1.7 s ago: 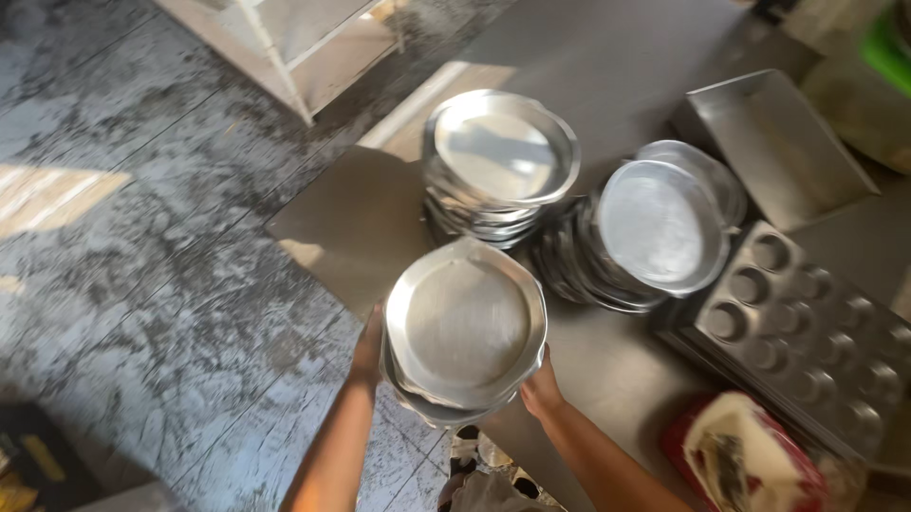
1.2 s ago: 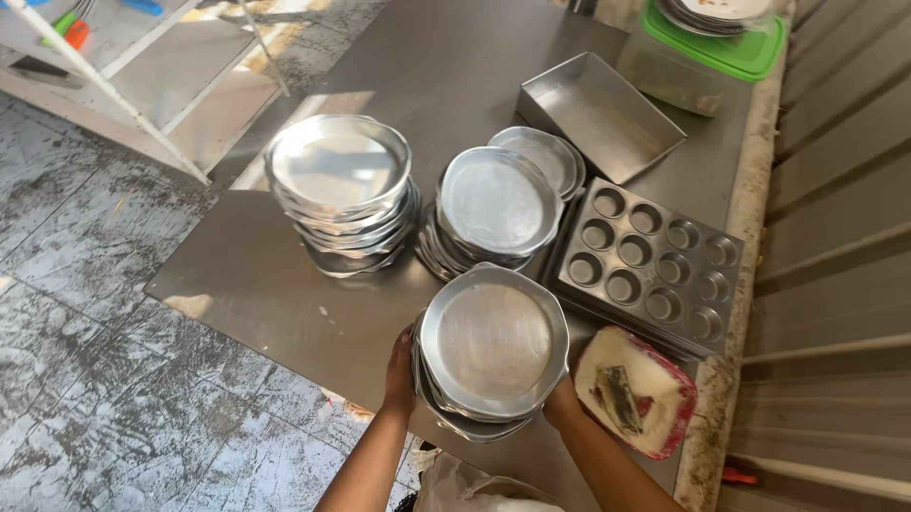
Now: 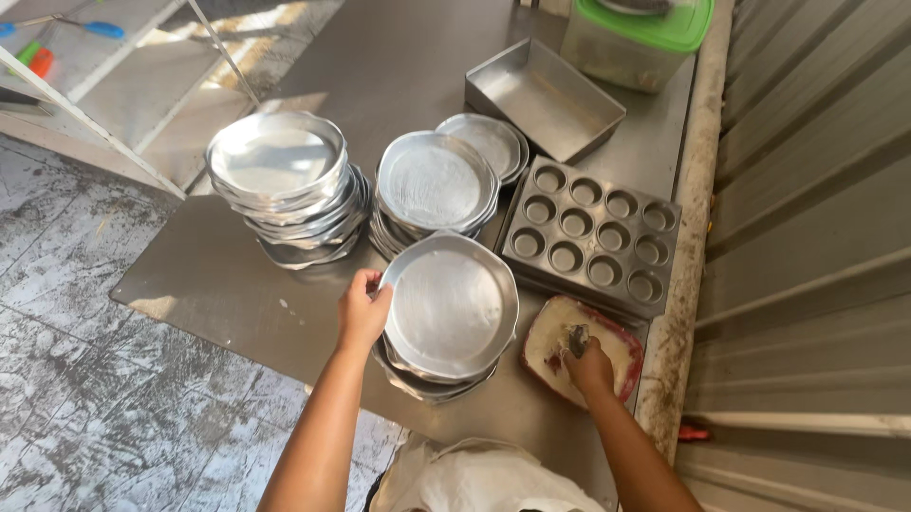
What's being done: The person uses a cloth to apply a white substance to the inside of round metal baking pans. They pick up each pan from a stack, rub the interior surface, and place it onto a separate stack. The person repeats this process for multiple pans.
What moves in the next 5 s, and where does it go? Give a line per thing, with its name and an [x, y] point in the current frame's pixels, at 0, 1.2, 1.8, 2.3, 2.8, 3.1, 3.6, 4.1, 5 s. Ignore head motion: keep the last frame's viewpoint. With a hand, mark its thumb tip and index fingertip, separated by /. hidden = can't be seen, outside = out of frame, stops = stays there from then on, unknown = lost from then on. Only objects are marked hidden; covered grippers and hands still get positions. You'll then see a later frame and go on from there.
greasy crumpled cloth: [578, 341] [525, 274] [490, 275] [513, 265] [468, 287] [420, 270] [406, 266] [366, 329] [558, 338]
round metal baking pan: [450, 306] [477, 297] [490, 295] [473, 295] [433, 277] [440, 266] [423, 255] [351, 264] [312, 315]
left hand: [387, 282]/[378, 275] [434, 293]/[442, 280] [430, 299]/[438, 273] [424, 301]/[425, 266] [386, 294]/[386, 261] [385, 283]/[389, 257] [357, 287]/[359, 254] [285, 301]/[287, 269] [284, 351]/[256, 349]
right hand: [564, 344]/[585, 333] [501, 292]/[528, 286] [480, 287]/[512, 272] [490, 265]/[521, 261] [453, 298]/[480, 276] [401, 267]/[433, 248] [372, 285]/[405, 252] [337, 346]/[351, 325] [547, 348]/[561, 334]

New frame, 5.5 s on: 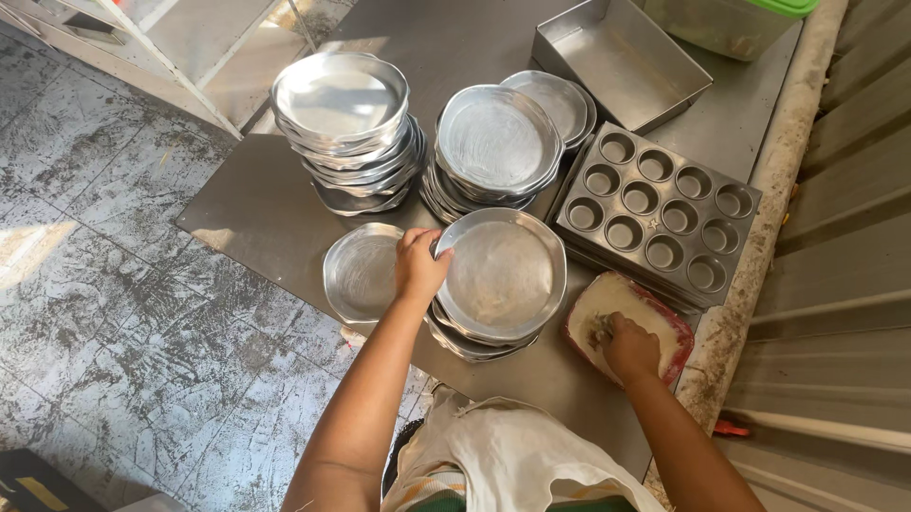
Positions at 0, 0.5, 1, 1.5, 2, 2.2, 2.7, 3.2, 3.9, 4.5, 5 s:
greasy crumpled cloth: [602, 331] [554, 240] [531, 240] [524, 240] [499, 243] [483, 240] [507, 205] [440, 307] [612, 312] [625, 331] [615, 333]
round metal baking pan: [500, 274] [510, 305] [493, 322] [465, 307] [440, 275] [458, 273] [453, 273] [393, 250] [349, 279] [372, 268] [372, 268]
round metal baking pan: hidden hidden [411, 319] [411, 319] [411, 319] [411, 319] [411, 319] [411, 319] [411, 319] [411, 319] [552, 282]
left hand: [449, 248]/[438, 231] [480, 247]/[483, 231] [482, 279]/[485, 242] [451, 288]/[451, 244] [426, 283]/[423, 236] [435, 282]/[429, 240] [423, 299]/[417, 252] [358, 306]/[345, 259] [301, 292]/[288, 286] [414, 261]/[406, 253] [453, 254]/[446, 240]
right hand: [601, 332]/[611, 321] [550, 254]/[565, 238] [519, 240]/[548, 230] [513, 240]/[543, 226] [488, 240]/[519, 221] [475, 233]/[505, 208] [485, 210]/[520, 197] [426, 281]/[454, 254] [616, 298]/[606, 295] [620, 340]/[631, 317] [620, 337]/[625, 324]

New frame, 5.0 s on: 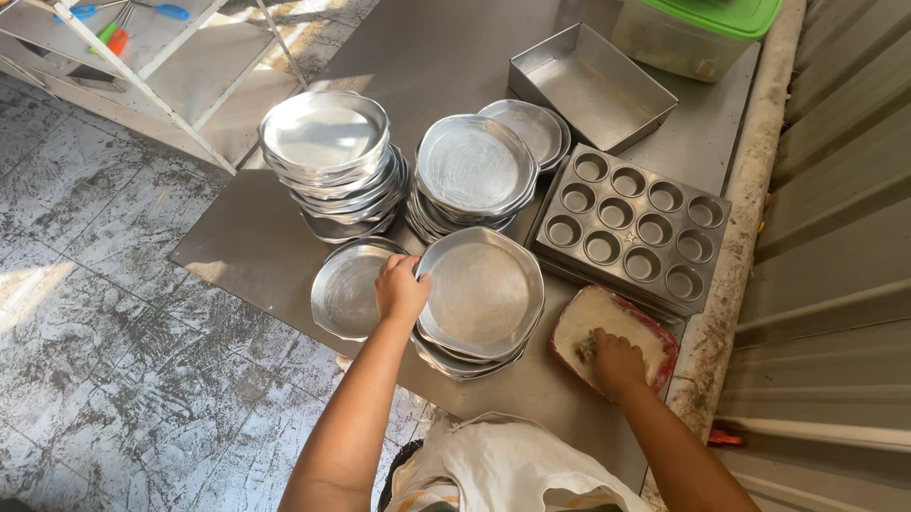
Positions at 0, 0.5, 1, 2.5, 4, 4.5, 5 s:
greasy crumpled cloth: [588, 350] [536, 288] [461, 288] [474, 245] [606, 367] [629, 334] [592, 349]
round metal baking pan: [480, 292] [474, 305] [405, 308] [396, 280] [333, 291] [350, 285] [353, 294]
left hand: [424, 275]/[418, 262] [441, 270]/[445, 252] [431, 296]/[436, 271] [394, 293]/[391, 257] [294, 309]/[274, 308] [325, 298]/[298, 291] [426, 296]/[409, 285]
right hand: [593, 354]/[598, 341] [527, 298]/[538, 270] [449, 292]/[476, 279] [463, 252]/[495, 238] [602, 357]/[597, 345] [621, 341]/[643, 332] [606, 357]/[603, 341]

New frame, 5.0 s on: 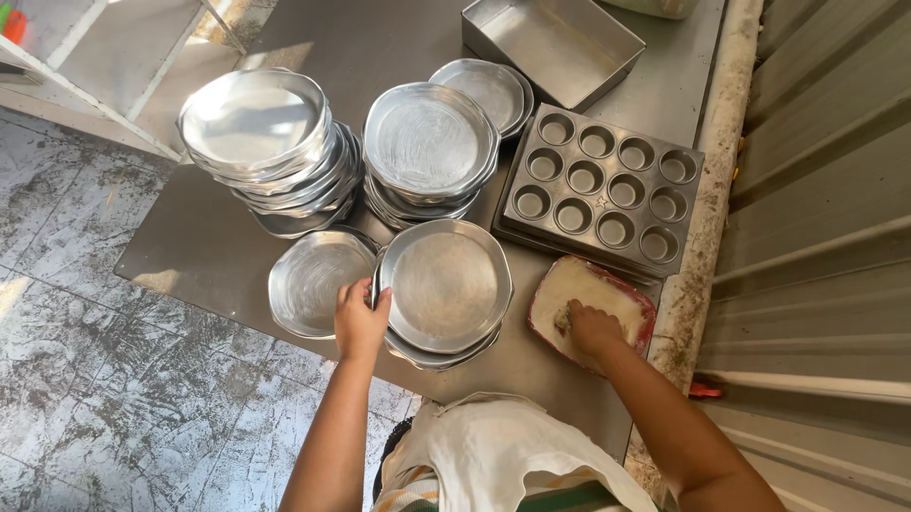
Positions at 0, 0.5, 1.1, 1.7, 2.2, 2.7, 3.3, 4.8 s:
greasy crumpled cloth: [567, 321] [574, 298] [438, 278] [418, 331] [449, 315] [497, 247] [437, 258] [619, 319]
round metal baking pan: [446, 286] [448, 294] [437, 307] [457, 289] [480, 276] [473, 296] [441, 283] [296, 293]
left hand: [389, 291]/[371, 281] [383, 279]/[379, 265] [389, 285]/[387, 266] [396, 299]/[404, 265] [430, 314]/[430, 272] [431, 322]/[433, 282] [394, 312]/[398, 274] [261, 313]/[211, 326]
right hand: [581, 328]/[577, 312] [561, 302]/[582, 274] [430, 297]/[452, 275] [409, 341]/[427, 309] [443, 299]/[468, 277] [473, 249]/[504, 234] [416, 265]/[451, 245] [609, 319]/[616, 311]

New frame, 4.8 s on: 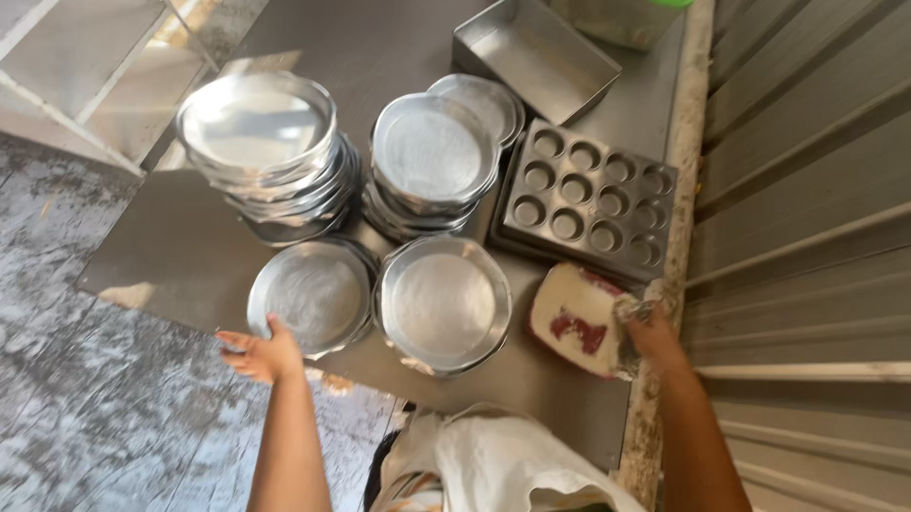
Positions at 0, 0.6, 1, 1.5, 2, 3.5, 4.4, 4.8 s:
greasy crumpled cloth: [631, 314] [572, 332] [580, 311] [535, 286] [331, 377] [404, 281] [407, 246] [421, 328]
round metal baking pan: [446, 300] [474, 306] [391, 338] [142, 496] [266, 417] [387, 310] [359, 313] [290, 297]
left hand: [273, 319]/[221, 333] [400, 296]/[386, 289] [328, 316]/[319, 301] [148, 487]/[114, 470] [276, 384]/[254, 343] [379, 348]/[353, 312] [346, 367]/[327, 328] [236, 328]/[230, 315]
right hand: [622, 315]/[627, 307] [585, 338]/[575, 315] [578, 316]/[590, 296] [529, 293]/[548, 267] [355, 374]/[339, 351] [399, 274]/[420, 241] [397, 265]/[427, 241] [413, 321]/[407, 306]

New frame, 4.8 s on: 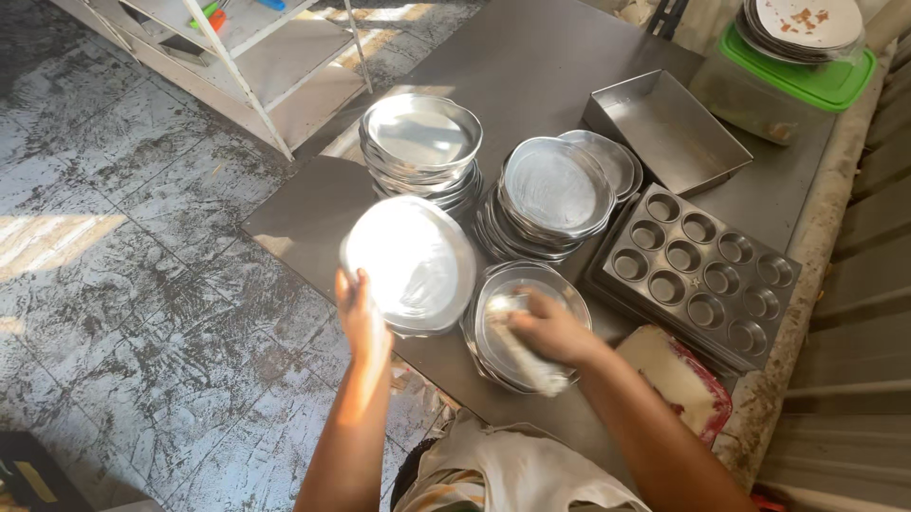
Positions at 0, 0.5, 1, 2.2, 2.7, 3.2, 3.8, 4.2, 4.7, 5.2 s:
greasy crumpled cloth: [515, 324] [700, 391] [670, 364] [515, 314] [477, 322] [494, 320] [537, 269] [531, 279] [537, 251] [547, 323]
round metal baking pan: [531, 321] [531, 321] [531, 321] [527, 307] [508, 315] [511, 294] [510, 315] [490, 291] [492, 294] [382, 280]
left hand: [363, 277]/[357, 266] [371, 300]/[349, 295] [403, 281]/[381, 268] [472, 295]/[476, 275] [458, 312]/[460, 294] [472, 311]/[469, 278] [483, 321]/[480, 286] [466, 311]/[462, 283] [458, 310]/[463, 298] [337, 289]/[330, 280]
right hand: [512, 315]/[506, 302] [706, 369]/[695, 360] [665, 367]/[685, 358] [522, 326]/[525, 294] [469, 348]/[484, 319] [491, 311]/[518, 282] [522, 269]/[550, 255] [521, 287]/[554, 274] [523, 265]/[557, 253] [541, 315]/[542, 306]

